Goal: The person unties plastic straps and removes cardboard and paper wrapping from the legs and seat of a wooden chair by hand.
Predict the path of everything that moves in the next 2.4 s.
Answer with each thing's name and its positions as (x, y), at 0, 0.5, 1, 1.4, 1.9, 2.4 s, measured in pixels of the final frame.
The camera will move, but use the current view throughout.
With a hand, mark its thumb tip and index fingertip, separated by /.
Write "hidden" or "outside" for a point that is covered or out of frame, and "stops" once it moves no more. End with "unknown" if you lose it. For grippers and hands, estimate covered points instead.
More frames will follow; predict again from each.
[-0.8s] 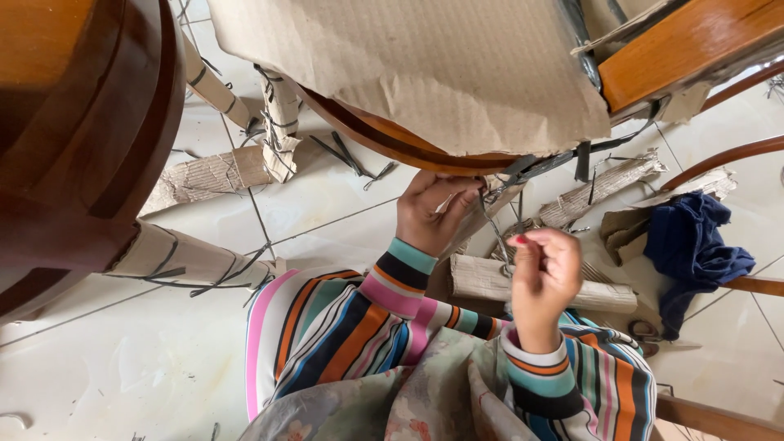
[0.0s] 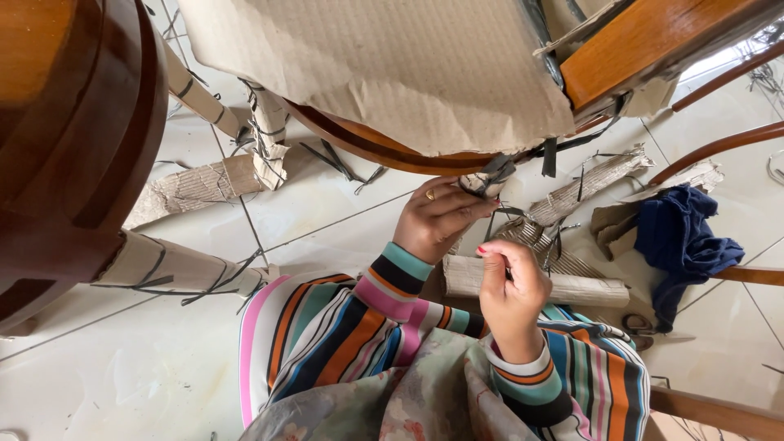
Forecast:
black plastic strap: (492, 220) (485, 221) (488, 229) (479, 232) (482, 217) (487, 211)
left hand: (485, 205)/(492, 204) (486, 211)/(492, 210) (483, 212)/(487, 213) (480, 220)/(486, 223) (482, 229)/(484, 232) (463, 205)/(472, 214)
right hand: (492, 240)/(484, 247) (506, 217)/(507, 210) (488, 232)/(490, 228) (484, 213)/(489, 204) (491, 220)/(501, 197) (507, 215)/(505, 211)

